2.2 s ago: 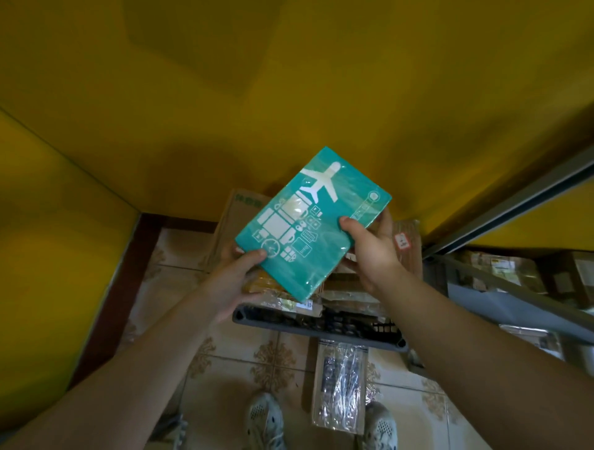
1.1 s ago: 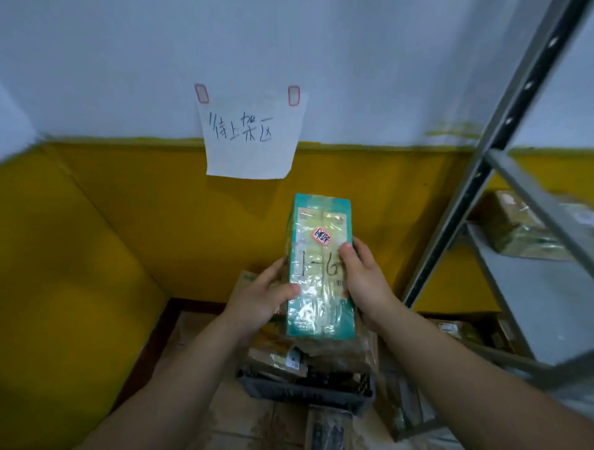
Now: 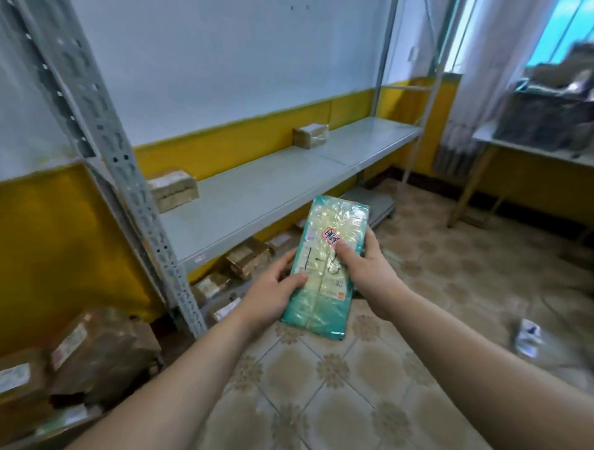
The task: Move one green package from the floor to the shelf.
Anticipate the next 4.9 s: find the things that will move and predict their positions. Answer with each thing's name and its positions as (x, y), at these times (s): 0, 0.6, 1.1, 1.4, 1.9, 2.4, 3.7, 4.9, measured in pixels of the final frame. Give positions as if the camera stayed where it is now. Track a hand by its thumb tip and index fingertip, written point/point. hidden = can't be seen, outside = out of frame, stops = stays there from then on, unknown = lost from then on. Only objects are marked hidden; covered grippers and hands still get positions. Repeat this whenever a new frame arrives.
green box with white airplane print: (327, 267) (364, 222) (339, 211) (325, 237) (304, 259) (304, 262) (306, 251) (295, 257)
left hand: (305, 271)/(304, 245) (358, 220)/(351, 205) (340, 200)/(330, 195) (326, 231)/(318, 228) (296, 260)/(286, 256) (282, 275)/(273, 270) (283, 275)/(273, 270) (328, 226)/(308, 216)
right hand: (336, 241)/(353, 223) (372, 199)/(387, 188) (342, 192)/(350, 186) (330, 219)/(336, 210) (311, 246)/(312, 239) (303, 259)/(300, 247) (298, 252)/(298, 243) (333, 199)/(328, 191)

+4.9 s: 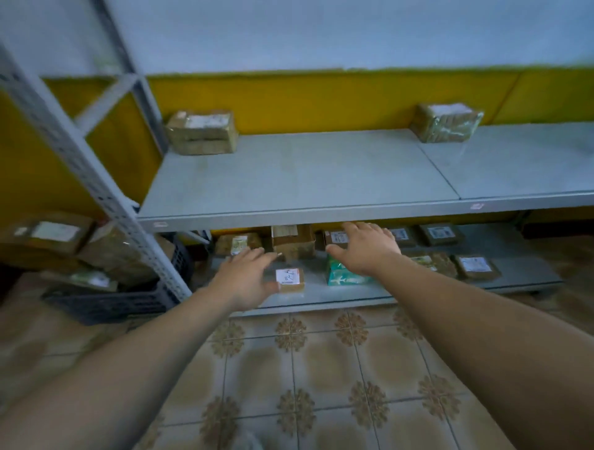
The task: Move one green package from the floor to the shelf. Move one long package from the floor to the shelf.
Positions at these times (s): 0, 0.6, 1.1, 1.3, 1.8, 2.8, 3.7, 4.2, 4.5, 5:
long taped cardboard box with dark printed panel: hidden (138, 342) (138, 342) (138, 342) (138, 342) (114, 329) outside outside hidden hidden
left hand: (282, 279)/(277, 245) outside outside outside (42, 326)/(48, 318) (91, 339)/(90, 328) outside outside unknown
right hand: (327, 242)/(344, 223) outside outside outside (78, 293)/(102, 285) (122, 320)/(143, 306) outside outside unknown

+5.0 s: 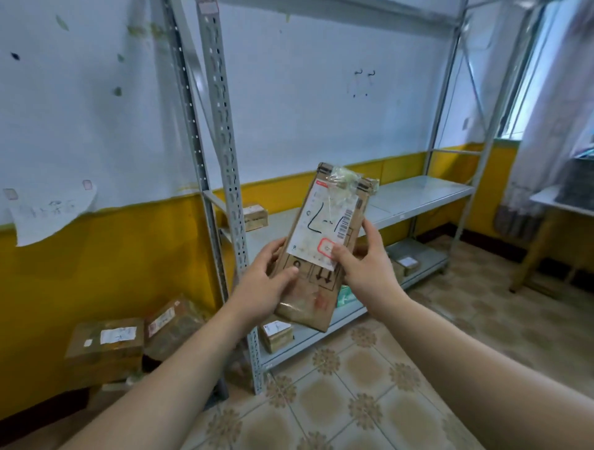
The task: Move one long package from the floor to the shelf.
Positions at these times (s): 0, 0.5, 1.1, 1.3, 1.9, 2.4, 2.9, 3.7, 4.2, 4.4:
long taped cardboard box with dark printed panel: (323, 247) (455, 260) (494, 222) (481, 219) (502, 212) (490, 205) (468, 205) (437, 238) (428, 246) (428, 245)
left hand: (297, 264)/(294, 236) (429, 263)/(432, 240) (465, 216)/(439, 204) (458, 212)/(436, 201) (482, 205)/(467, 196) (472, 207)/(458, 201) (454, 211)/(441, 208) (429, 241)/(419, 240) (415, 257)/(404, 256) (415, 257)/(404, 255)
right hand: (332, 243)/(355, 216) (481, 217)/(524, 200) (529, 217)/(550, 219) (510, 214)/(534, 212) (525, 202)/(538, 197) (503, 197)/(509, 191) (475, 200)/(477, 196) (443, 230)/(442, 226) (431, 238)/(429, 233) (427, 250)/(421, 239)

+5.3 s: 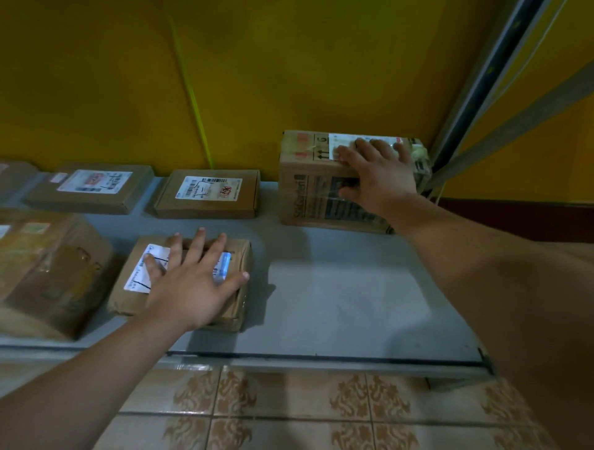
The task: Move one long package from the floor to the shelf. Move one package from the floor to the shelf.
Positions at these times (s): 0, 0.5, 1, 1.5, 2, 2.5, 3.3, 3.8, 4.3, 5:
long taped cardboard box with dark printed panel: (349, 180) (351, 173) (349, 169) outside outside hidden hidden hidden hidden hidden
left hand: (242, 266)/(222, 225) (243, 267)/(221, 225) (245, 267)/(223, 227) outside/(37, 172) unknown
right hand: (341, 188)/(341, 147) (336, 181)/(344, 139) (335, 178)/(344, 133) (204, 126)/(272, 78) unknown

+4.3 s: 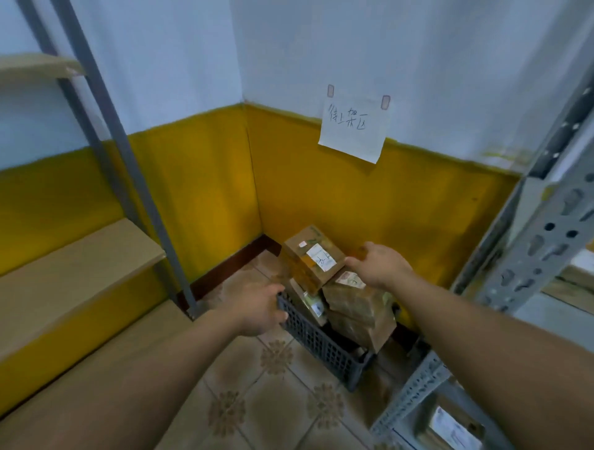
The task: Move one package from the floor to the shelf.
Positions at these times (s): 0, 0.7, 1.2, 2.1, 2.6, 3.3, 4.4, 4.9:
brown cardboard box with green characters: (313, 259) (313, 259) (316, 257) (306, 253) (302, 252) (307, 225) (316, 157) (283, 158)
left hand: (288, 312)/(283, 283) (271, 235)/(274, 227) (300, 240)/(303, 230) (292, 236)/(294, 222) (287, 238)/(287, 223) (286, 213)/(284, 198) (267, 157)/(265, 121) (226, 142)/(228, 99)
right hand: (344, 255)/(363, 243) (336, 229)/(349, 234) (331, 251)/(335, 258) (323, 249)/(339, 246) (320, 249)/(336, 246) (325, 213)/(342, 206) (332, 155)/(380, 142) (303, 154)/(380, 127)

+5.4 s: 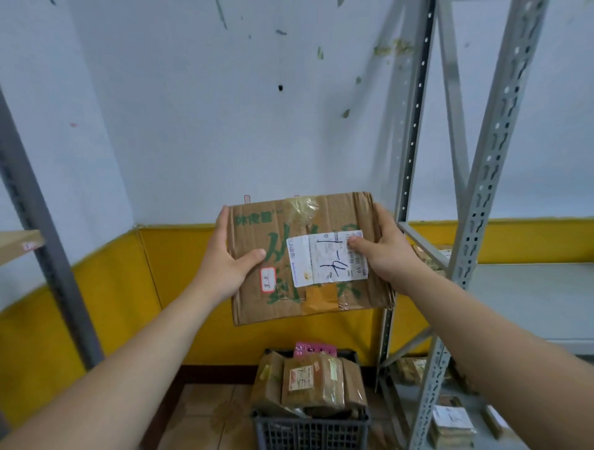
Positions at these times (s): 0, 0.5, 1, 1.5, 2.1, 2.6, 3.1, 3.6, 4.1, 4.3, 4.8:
brown cardboard box with green characters: (309, 257) (293, 247) (338, 263) (509, 295) outside (592, 301) (551, 278) (563, 264) (549, 256) (540, 252) (531, 248)
left hand: (262, 247)/(225, 201) (241, 248)/(224, 243) (296, 300)/(275, 258) (445, 322)/(438, 268) outside (559, 291)/(539, 273) (518, 264)/(502, 256) (497, 305)/(472, 296) (495, 318)/(467, 305) (496, 318)/(467, 305) (503, 314)/(466, 305)
right hand: (349, 237)/(369, 203) (347, 228)/(391, 194) (384, 244)/(435, 207) (579, 283)/outside outside outside (566, 265)/(562, 252) (549, 262)/(546, 254) (533, 260)/(529, 250) (525, 256)/(522, 247) (517, 250)/(514, 241)

